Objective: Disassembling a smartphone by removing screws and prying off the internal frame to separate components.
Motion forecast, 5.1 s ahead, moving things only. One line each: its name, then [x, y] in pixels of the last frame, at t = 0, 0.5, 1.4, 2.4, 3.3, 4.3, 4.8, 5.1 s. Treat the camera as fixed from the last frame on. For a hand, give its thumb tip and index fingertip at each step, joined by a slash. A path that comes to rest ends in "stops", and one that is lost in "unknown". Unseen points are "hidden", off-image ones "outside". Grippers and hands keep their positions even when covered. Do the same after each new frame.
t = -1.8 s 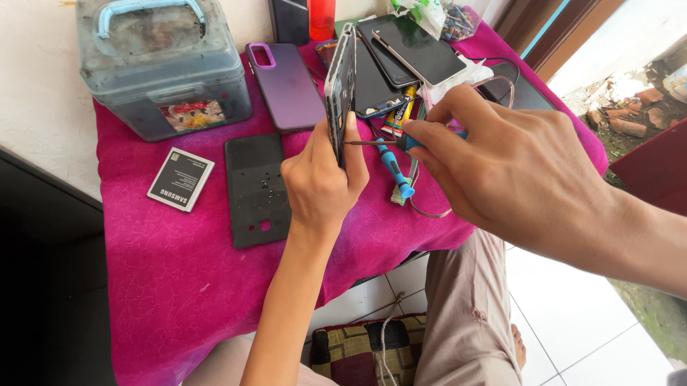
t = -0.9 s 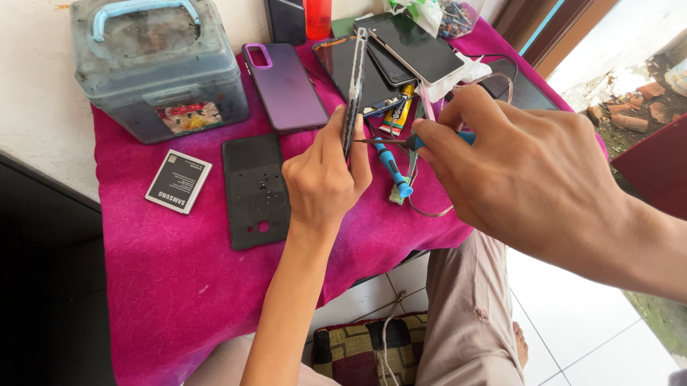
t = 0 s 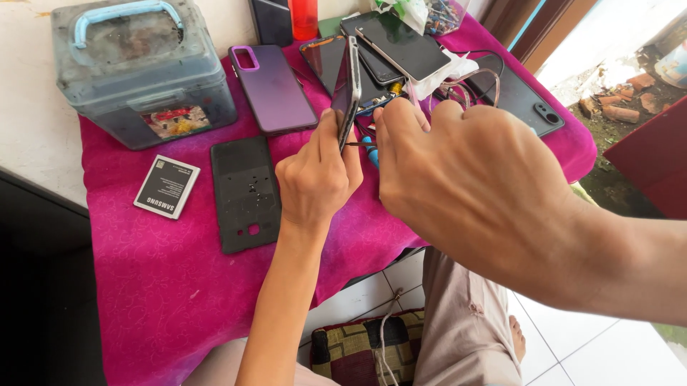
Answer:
opened smartphone without back cover: [347, 91] [362, 90] [325, 119] [365, 144] [360, 133] stops
blue-handled screwdriver: [376, 145] [392, 145] [394, 126] [405, 144] hidden hidden hidden hidden
pink tweezers: [413, 99] hidden hidden [510, 35] [397, 147] [394, 150] [395, 165] [392, 170]
left hand: [347, 129]/[330, 112] [351, 132]/[339, 110] [336, 106]/[327, 107] [372, 140]/[369, 141] [360, 124]/[363, 143] [349, 120]/[356, 143] [354, 125]/[358, 149] [358, 127]/[359, 149]
right hand: [430, 122]/[437, 170] [449, 135]/[445, 159] [385, 129]/[382, 114] [491, 31]/[480, 19] [363, 145]/[383, 147] [361, 142]/[379, 147] [370, 146]/[382, 162] [366, 151]/[378, 167]

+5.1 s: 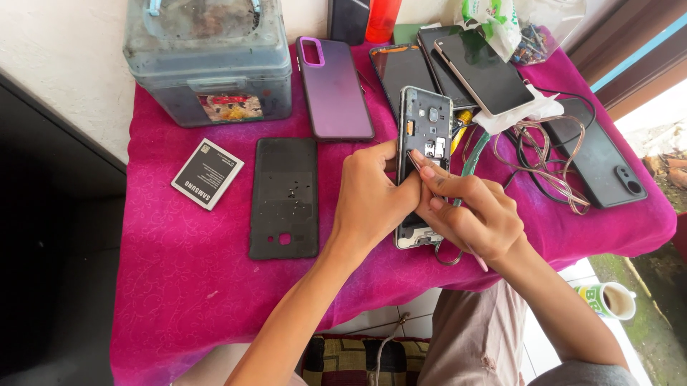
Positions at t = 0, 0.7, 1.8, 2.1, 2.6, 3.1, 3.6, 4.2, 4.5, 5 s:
opened smartphone without back cover: [423, 166] [426, 170] [434, 179] [437, 185] [439, 190] [438, 193] [440, 191] [435, 177] [436, 175] [429, 138]
pink tweezers: [451, 217] [468, 206] [510, 183] [512, 188] [510, 201] [488, 213] [511, 201] [467, 232] [495, 209] [557, 171]
left hand: [423, 160]/[418, 184] [428, 161]/[424, 188] [438, 180]/[449, 162] [442, 189]/[454, 178] [446, 194]/[440, 198] [441, 197]/[431, 204] [447, 194]/[443, 197] [437, 174]/[434, 190] [440, 170]/[441, 174] [415, 135]/[456, 128]
right hand: [426, 188]/[435, 209] [437, 182]/[463, 201] [444, 169]/[502, 191] [455, 182]/[495, 193] [450, 188]/[496, 207] [445, 195]/[476, 209] [451, 188]/[501, 206] [435, 194]/[452, 216] [452, 184]/[477, 198] [504, 152]/[519, 155]

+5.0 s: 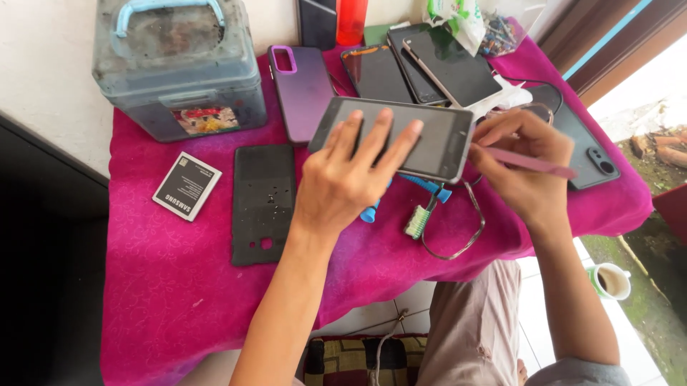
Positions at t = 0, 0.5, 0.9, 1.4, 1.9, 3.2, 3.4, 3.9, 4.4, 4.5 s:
opened smartphone without back cover: [393, 138] [373, 140] [376, 140] [366, 137] [359, 139] [357, 114] [373, 128] [367, 143] [365, 144] [370, 145]
blue-handled screwdriver: [421, 183] [421, 183] [421, 183] [421, 183] [421, 183] [421, 183] [421, 183] [425, 161] [471, 181] [459, 185]
pink tweezers: [521, 161] [559, 186] [466, 221] [452, 218] [453, 229] [466, 125] [438, 143] [436, 150] [431, 166] [431, 166]
left hand: [380, 136]/[417, 127] [361, 139]/[393, 130] [382, 148]/[400, 136] [372, 144]/[389, 131] [359, 144]/[380, 132] [363, 122]/[361, 129] [374, 131]/[373, 130] [392, 156]/[388, 123] [392, 175]/[391, 127] [395, 174]/[395, 129]
right hand: [470, 147]/[483, 148] [516, 143]/[503, 112] [452, 219]/[413, 168] [461, 190]/[399, 155] [454, 191]/[401, 189] [461, 139]/[459, 106] [445, 139]/[445, 116] [428, 175]/[422, 152] [466, 196]/[446, 163] [460, 200]/[446, 163]

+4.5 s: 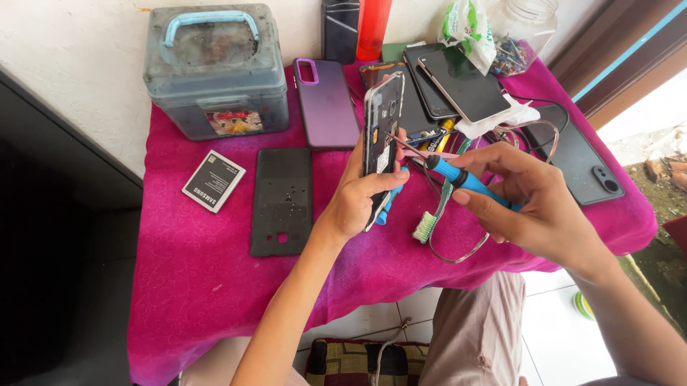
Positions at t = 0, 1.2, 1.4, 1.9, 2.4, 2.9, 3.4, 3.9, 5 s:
opened smartphone without back cover: [382, 147] [387, 134] [388, 135] [389, 133] [390, 135] [391, 135] [387, 133] [405, 142] [365, 131]
blue-handled screwdriver: [457, 177] [454, 186] [455, 186] [455, 187] [458, 188] [458, 186] [453, 188] [460, 206] [441, 189]
left hand: [404, 174]/[405, 134] [402, 170]/[406, 119] [404, 173]/[399, 105] [403, 170]/[398, 107] [407, 175]/[401, 101] [409, 173]/[402, 100] [407, 177]/[395, 91] [423, 183]/[413, 96] [399, 171]/[360, 87]
right hand: [461, 198]/[449, 164] [454, 200]/[444, 170] [456, 200]/[447, 168] [455, 200]/[446, 169] [458, 204]/[447, 171] [458, 204]/[450, 163] [464, 203]/[456, 177] [467, 224]/[482, 238] [485, 188]/[455, 185]

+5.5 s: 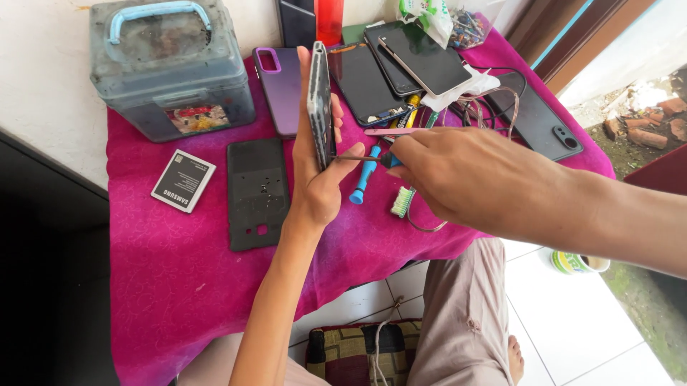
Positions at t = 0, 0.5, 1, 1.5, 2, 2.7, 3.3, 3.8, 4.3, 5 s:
opened smartphone without back cover: [321, 107] [320, 108] [316, 108] [310, 107] [314, 109] [316, 108] [314, 134] [316, 132] [310, 135] [310, 134]
blue-handled screwdriver: [394, 160] [392, 155] [392, 151] [388, 147] [391, 144] [397, 152] [401, 149] [379, 149] [384, 145] [425, 132]
left hand: [364, 142]/[309, 61] [363, 145]/[308, 64] [362, 144]/[302, 63] [355, 150]/[313, 81] [359, 147]/[290, 61] [362, 148]/[306, 81] [257, 109]/[340, 94] [258, 112]/[343, 98] [240, 115]/[335, 100] [245, 109]/[332, 99]
right hand: [401, 176]/[424, 181] [442, 169]/[417, 169] [445, 157]/[404, 145] [418, 141]/[407, 147] [428, 135]/[412, 141] [445, 127]/[436, 146] [377, 179]/[380, 153] [362, 161]/[374, 151] [371, 147]/[366, 128] [418, 113]/[391, 115]

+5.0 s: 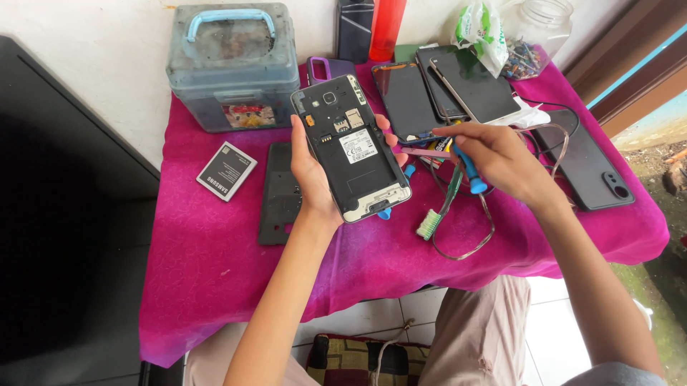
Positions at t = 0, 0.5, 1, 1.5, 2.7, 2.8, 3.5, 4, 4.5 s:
opened smartphone without back cover: [351, 148] [351, 150] [357, 151] [365, 153] [370, 152] [368, 152] [363, 150] [363, 149] [358, 151]
blue-handled screwdriver: [465, 162] [424, 177] [424, 177] [424, 177] [424, 177] [424, 177] [424, 177] hidden hidden
pink tweezers: [429, 152] [429, 152] [490, 103] [354, 88] [399, 126] [399, 123] [398, 124] [404, 142] [389, 169]
left hand: [295, 116]/[378, 118] [298, 115]/[376, 117] [301, 115]/[384, 120] [313, 115]/[394, 120] [326, 120]/[403, 111] [324, 120]/[399, 111] [310, 117]/[400, 109] [312, 127]/[398, 117] [306, 136]/[393, 117]
right hand: [460, 141]/[432, 139] [430, 153]/[427, 124] [510, 124]/[512, 126] [413, 114]/[408, 104] [417, 135]/[424, 133] [417, 136]/[425, 135] [425, 142]/[431, 141] [410, 154]/[411, 150] [402, 164]/[397, 158]

